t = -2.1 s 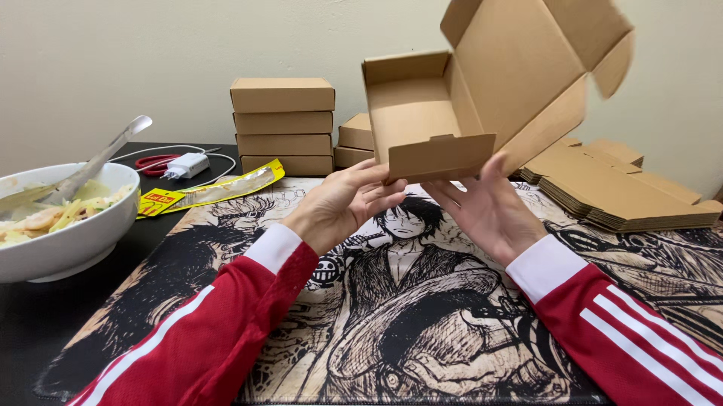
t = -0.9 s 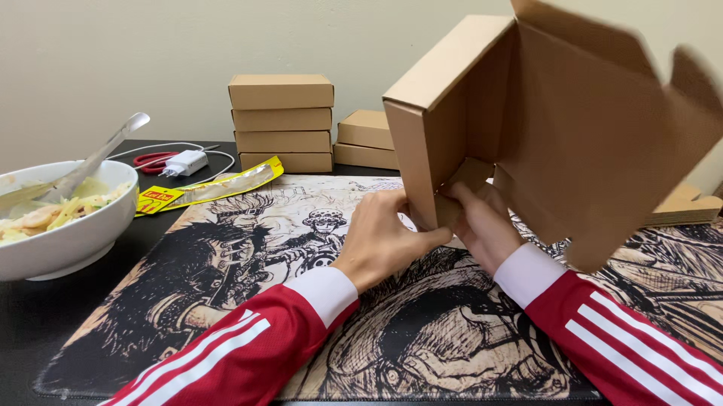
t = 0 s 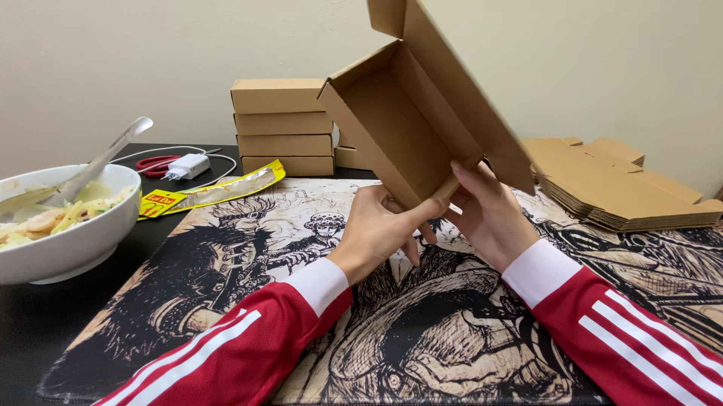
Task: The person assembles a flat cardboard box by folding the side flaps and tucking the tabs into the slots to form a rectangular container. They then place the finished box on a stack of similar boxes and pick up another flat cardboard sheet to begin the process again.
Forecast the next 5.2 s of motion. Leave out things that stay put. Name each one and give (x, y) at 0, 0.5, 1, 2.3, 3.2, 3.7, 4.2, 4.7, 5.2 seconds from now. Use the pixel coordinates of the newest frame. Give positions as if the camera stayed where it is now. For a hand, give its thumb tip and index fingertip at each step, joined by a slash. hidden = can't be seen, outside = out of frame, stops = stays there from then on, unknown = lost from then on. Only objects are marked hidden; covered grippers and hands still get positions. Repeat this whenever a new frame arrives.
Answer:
folded brown cardboard box: (420, 118) (450, 138) (458, 126) (431, 145) (402, 184) (404, 185) (411, 188) stops
left hand: (446, 208)/(441, 205) (394, 140)/(373, 137) (388, 165)/(374, 137) (368, 136)/(367, 160) (361, 141)/(350, 138) (353, 144)/(338, 127) (359, 145)/(346, 126) stops
right hand: (451, 160)/(445, 153) (494, 152)/(484, 156) (504, 149)/(479, 178) (491, 147)/(484, 143) (455, 178)/(465, 155) (456, 177)/(470, 140) (488, 148)/(489, 146) (484, 151)/(484, 131) (486, 155)/(483, 137)

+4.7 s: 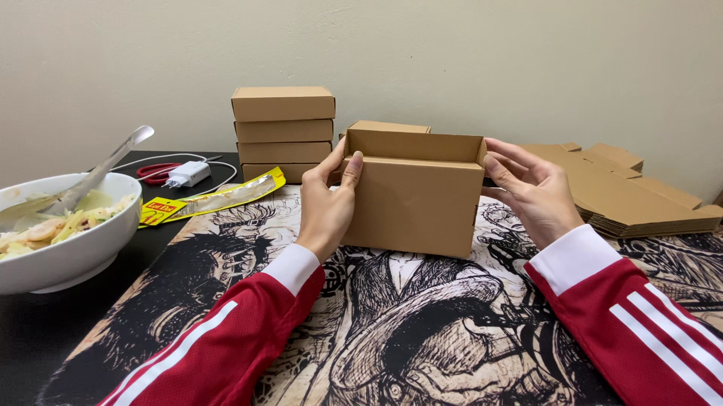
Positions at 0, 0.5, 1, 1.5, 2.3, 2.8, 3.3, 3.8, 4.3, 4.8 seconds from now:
folded brown cardboard box: (411, 197) (412, 198) (413, 201) (416, 202) (424, 239) (436, 177) (415, 107) (395, 117) stops
left hand: (360, 154)/(348, 134) (361, 154)/(348, 135) (362, 156)/(347, 138) (367, 156)/(351, 135) (376, 186)/(372, 190) (387, 201)/(375, 156) (420, 229)/(412, 178) (425, 236)/(418, 197) (427, 241)/(420, 216) (426, 247)/(420, 225)
right hand: (483, 159)/(483, 139) (486, 162)/(482, 145) (484, 164)/(484, 147) (491, 151)/(488, 145) (495, 199)/(484, 205) (500, 185)/(496, 166) (439, 111)/(451, 95) (456, 149)/(468, 125) (567, 195)/(580, 189) (569, 196)/(575, 194)

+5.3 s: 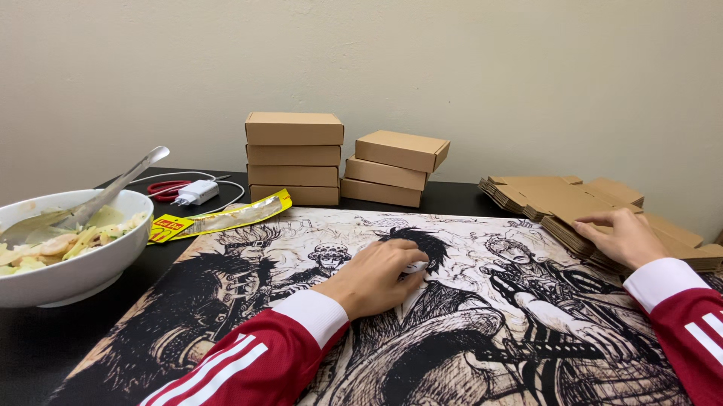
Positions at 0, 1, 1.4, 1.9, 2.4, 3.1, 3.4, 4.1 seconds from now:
left hand: (426, 272)/(427, 259) (381, 244)/(395, 247) (384, 254)/(391, 259) (368, 236)/(409, 216) (379, 237)/(394, 255) (383, 234)/(419, 212) (383, 237)/(425, 214) (387, 245)/(410, 255)

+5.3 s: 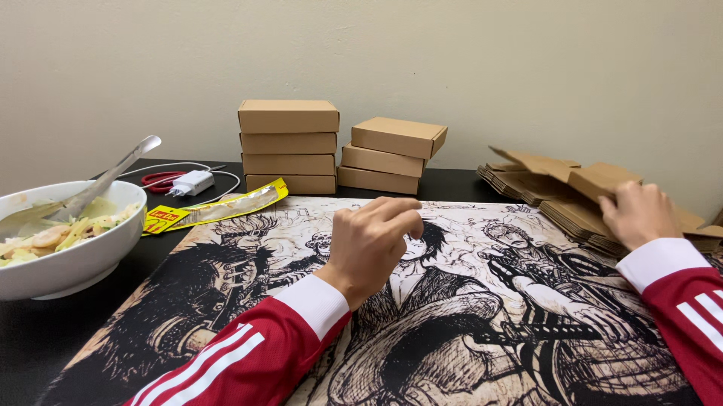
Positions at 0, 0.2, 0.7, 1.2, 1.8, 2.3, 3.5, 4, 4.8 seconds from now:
flat die-cut cardboard sheet: (593, 180) (603, 171) (597, 143) (582, 81) (443, 286) (430, 305) (394, 299) stops
left hand: (387, 222)/(410, 238) (389, 223)/(411, 239) (392, 227)/(408, 242) (364, 174)/(393, 167) (376, 216)/(373, 218) (330, 246)/(323, 247) (389, 222)/(375, 209) (371, 216)/(358, 205) (377, 220)/(361, 206)
right hand: (601, 198)/(612, 204) (621, 187)/(629, 185) unknown

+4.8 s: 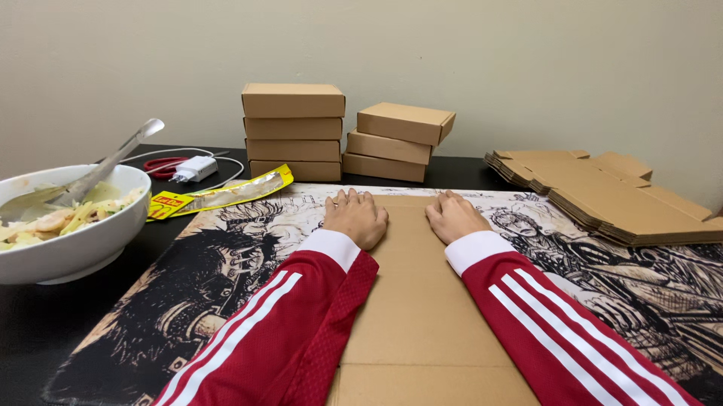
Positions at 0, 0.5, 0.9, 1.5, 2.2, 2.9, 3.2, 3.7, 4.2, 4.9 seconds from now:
left hand: (384, 207)/(367, 194) (380, 209)/(368, 196) (374, 211)/(366, 200) (373, 211)/(366, 199) (374, 212)/(366, 203) (374, 213)/(360, 219) (374, 213)/(359, 221) (373, 213)/(359, 221) (375, 211)/(364, 201) (376, 211)/(361, 202)
right hand: (429, 208)/(440, 199) (430, 207)/(440, 199) (431, 207)/(441, 199) (429, 206)/(441, 198) (428, 208)/(439, 206) (430, 207)/(440, 210) (429, 207)/(440, 210) (431, 206)/(443, 217) (429, 208)/(440, 212) (429, 209)/(437, 221)

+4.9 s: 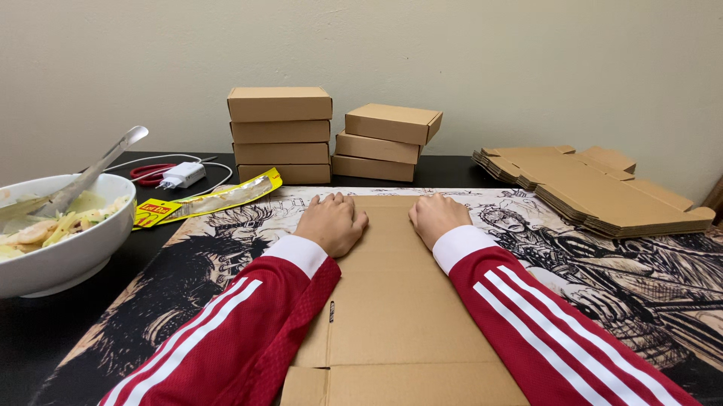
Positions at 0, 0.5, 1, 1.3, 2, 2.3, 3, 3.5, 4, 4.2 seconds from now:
left hand: (366, 212)/(351, 203) (366, 213)/(349, 204) (369, 213)/(352, 200) (368, 212)/(351, 200) (375, 216)/(362, 209) (376, 216)/(365, 202) (372, 193)/(361, 190) (371, 194)/(359, 190) (371, 183)/(357, 186) (368, 177)/(354, 183)
right hand: (419, 208)/(427, 220) (415, 213)/(418, 222) (416, 212)/(415, 219) (413, 208)/(410, 215) (400, 206)/(407, 218) (400, 206)/(407, 217) (384, 204)/(397, 220) (376, 205)/(387, 221) (360, 210)/(371, 218) (354, 218)/(366, 224)

